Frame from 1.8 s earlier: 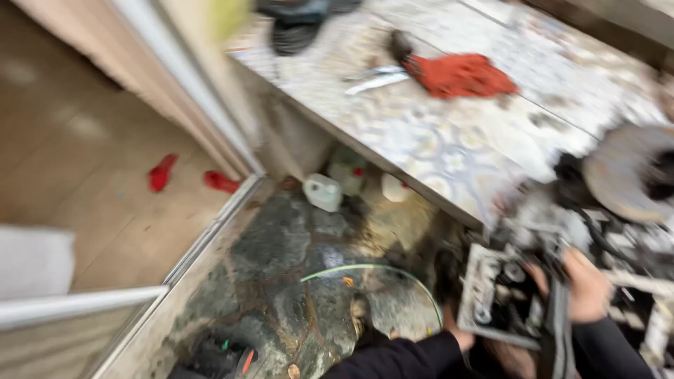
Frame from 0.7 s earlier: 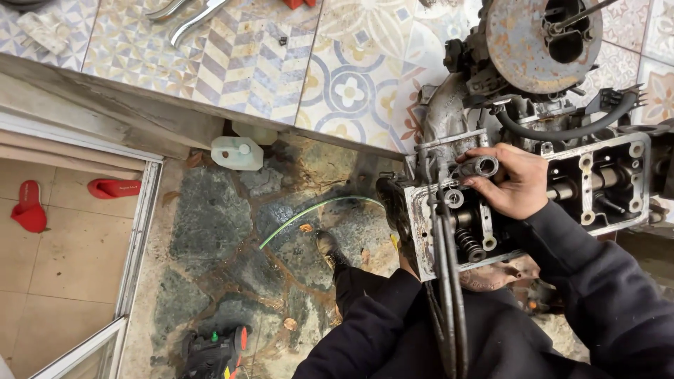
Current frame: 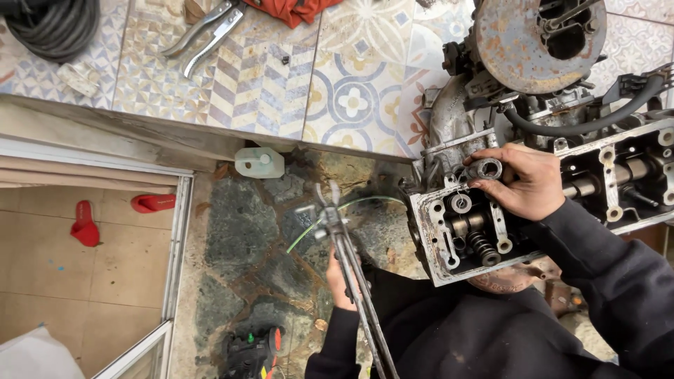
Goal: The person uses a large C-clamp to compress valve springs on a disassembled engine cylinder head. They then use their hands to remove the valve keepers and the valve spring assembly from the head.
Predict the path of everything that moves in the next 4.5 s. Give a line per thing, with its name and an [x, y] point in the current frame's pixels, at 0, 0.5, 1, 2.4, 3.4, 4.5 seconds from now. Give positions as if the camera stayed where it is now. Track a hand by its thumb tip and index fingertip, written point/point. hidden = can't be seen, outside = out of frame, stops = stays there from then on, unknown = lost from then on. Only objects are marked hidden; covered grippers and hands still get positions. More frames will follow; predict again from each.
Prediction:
large metal C-clamp spring compressor: [358, 295] [415, 157] [361, 64] [356, 95] stops
dark metal socket adapter: [484, 169] [481, 172] [476, 175] [462, 167] [306, 46] [306, 46]
valve spring with silver retainer: hidden hidden hidden hidden [479, 158] [495, 163]
left hand: [340, 253]/[349, 247] [274, 205]/[219, 196] [252, 143]/[194, 155] [499, 200]/[490, 150] [353, 139]/[349, 162] [380, 206]/[425, 193]
right hand: [472, 183]/[475, 154] [476, 184]/[479, 156] [482, 186]/[480, 160] [465, 179]/[466, 150] [463, 170]/[467, 144] [478, 178]/[480, 151]

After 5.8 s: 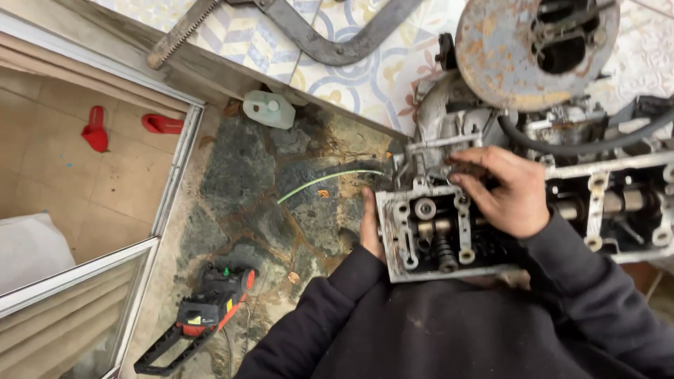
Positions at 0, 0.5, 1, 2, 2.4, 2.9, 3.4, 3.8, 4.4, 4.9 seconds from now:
dark metal socket adapter: outside outside outside outside outside outside outside outside outside [370, 28]
valve spring with silver retainer: [469, 168] [465, 167] [470, 174] [437, 205] [443, 214] [433, 205] [425, 204] [422, 200] [424, 211] [430, 207]
left hand: [362, 189]/[401, 191] [357, 182]/[397, 184] [361, 185]/[398, 187] [434, 217]/[425, 190] [433, 214]/[430, 202] [413, 217]/[428, 209] [407, 216]/[416, 201] [410, 218]/[417, 198] [352, 45]/[338, 26] [384, 40]/[370, 25]
right hand: [457, 170]/[457, 152] [456, 171]/[456, 155] [459, 177]/[456, 159] [453, 209]/[447, 179] [449, 212]/[446, 197] [444, 204]/[439, 188] [437, 208]/[433, 189] [430, 207]/[429, 191] [433, 218]/[434, 202] [438, 214]/[440, 198]

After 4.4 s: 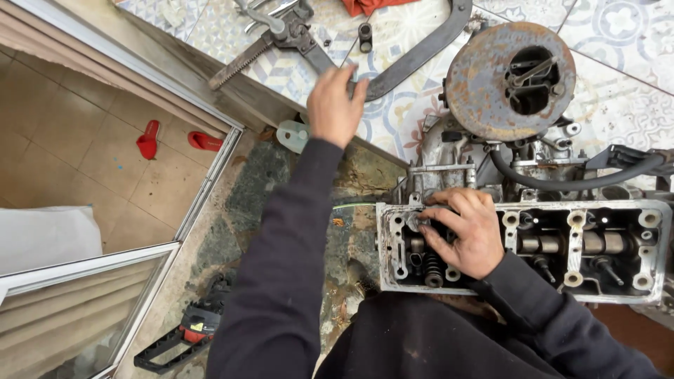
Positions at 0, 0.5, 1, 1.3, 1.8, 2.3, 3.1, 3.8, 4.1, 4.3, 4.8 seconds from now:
large metal C-clamp spring compressor: [416, 58] [416, 58] [416, 58] [416, 58] [416, 58] [416, 58] outside [191, 147] [119, 344] [271, 294] [317, 335]
dark metal socket adapter: [365, 38] [375, 65] [406, 216] [407, 214] [420, 216] stops
left hand: [364, 80]/[354, 65] [385, 75]/[375, 63] [410, 226]/[400, 202] [412, 226]/[404, 201] [423, 230]/[423, 204] [396, 111]/[381, 95] [420, 36]/[383, 15] [231, 174]/[218, 173] [201, 356]/[200, 340] [285, 317]/[283, 315] [326, 367]/[317, 344]
right hand: [425, 228]/[425, 214] [428, 225]/[431, 210] [422, 227]/[422, 205] [419, 230]/[418, 202] [418, 227]/[420, 199] [421, 227]/[418, 204] [425, 233]/[421, 209] [422, 229]/[420, 212] [422, 231]/[420, 212] [418, 232]/[415, 213] [415, 225]/[414, 210]

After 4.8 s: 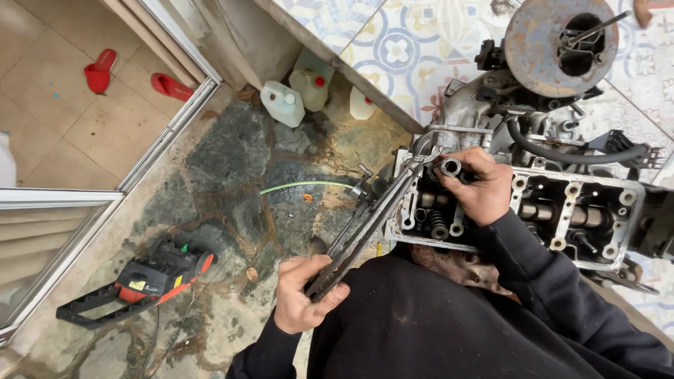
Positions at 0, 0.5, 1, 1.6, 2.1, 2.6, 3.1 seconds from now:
large metal C-clamp spring compressor: [353, 247] [341, 251] [338, 248] [354, 251] [342, 258] [322, 292] [321, 278]
dark metal socket adapter: [451, 167] [454, 166] [452, 161] [449, 162] [442, 155] [443, 168] [443, 168]
left hand: [348, 289]/[333, 270] [340, 287]/[335, 266] [343, 290]/[342, 271] [355, 292]/[347, 278] [359, 284]/[349, 287] [370, 319]/[359, 295] [346, 314]/[350, 293]
right hand: [442, 173]/[445, 158] [441, 170]/[444, 156] [443, 168]/[441, 151] [442, 167]/[437, 157] [438, 161]/[434, 148] [370, 268]/[361, 223] [401, 271]/[392, 258]

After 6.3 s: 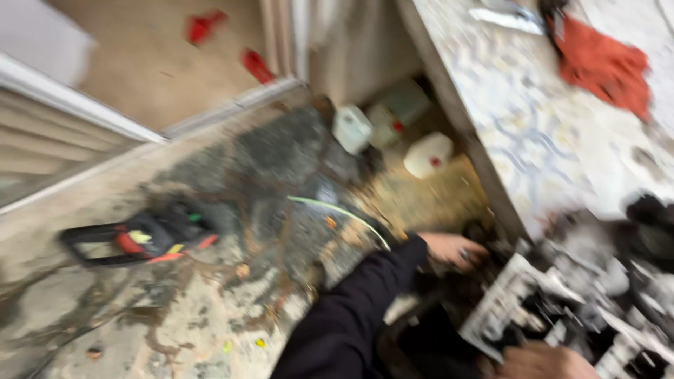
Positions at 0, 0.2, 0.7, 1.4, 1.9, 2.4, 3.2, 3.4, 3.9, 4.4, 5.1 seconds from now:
large metal C-clamp spring compressor: [405, 347] outside outside outside outside outside outside outside outside outside outside
left hand: [467, 275]/[486, 259] [456, 276]/[474, 260] [457, 270]/[471, 255] [456, 253]/[458, 252] [426, 266]/[429, 263] [409, 270]/[405, 269] [417, 260]/[417, 269] [421, 257]/[420, 264] [440, 252]/[431, 260] [445, 257]/[438, 251] [444, 258]/[431, 253]
right hand: outside/[507, 372] outside outside/[469, 359] outside/[467, 359] outside/[468, 359] outside/[468, 358] outside/[469, 365] outside/[466, 366] outside/[461, 360] outside/[456, 353] [471, 377]/[450, 348]

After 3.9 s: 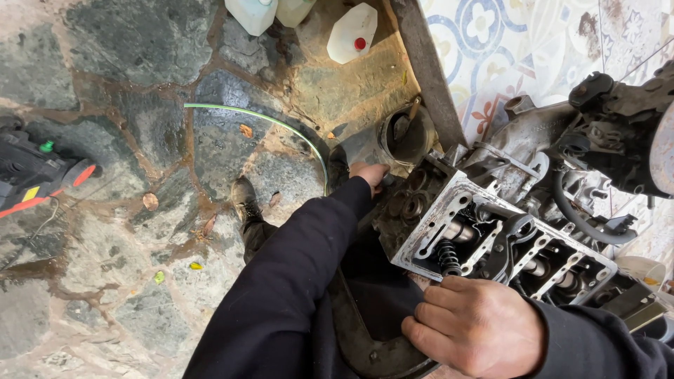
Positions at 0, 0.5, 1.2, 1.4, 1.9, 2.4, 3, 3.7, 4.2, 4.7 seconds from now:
large metal C-clamp spring compressor: [358, 337] [355, 339] [354, 342] [353, 341] [349, 339] [344, 333] [342, 329] stops
left hand: [388, 164]/[378, 173] [393, 168]/[385, 161] [392, 166]/[379, 162] [396, 167]/[384, 150] [407, 153]/[398, 142] [412, 147]/[406, 142] [412, 145]/[411, 147] [409, 152]/[411, 155] [406, 157]/[410, 161] [410, 152]/[410, 157]
right hand: [431, 371]/[413, 324] [432, 354]/[408, 317] [424, 341]/[401, 313] [422, 341]/[399, 313] [415, 340]/[392, 313] [414, 343]/[390, 311] [412, 346]/[389, 308] [416, 341]/[391, 306] [410, 352]/[391, 308] [403, 356]/[390, 310]

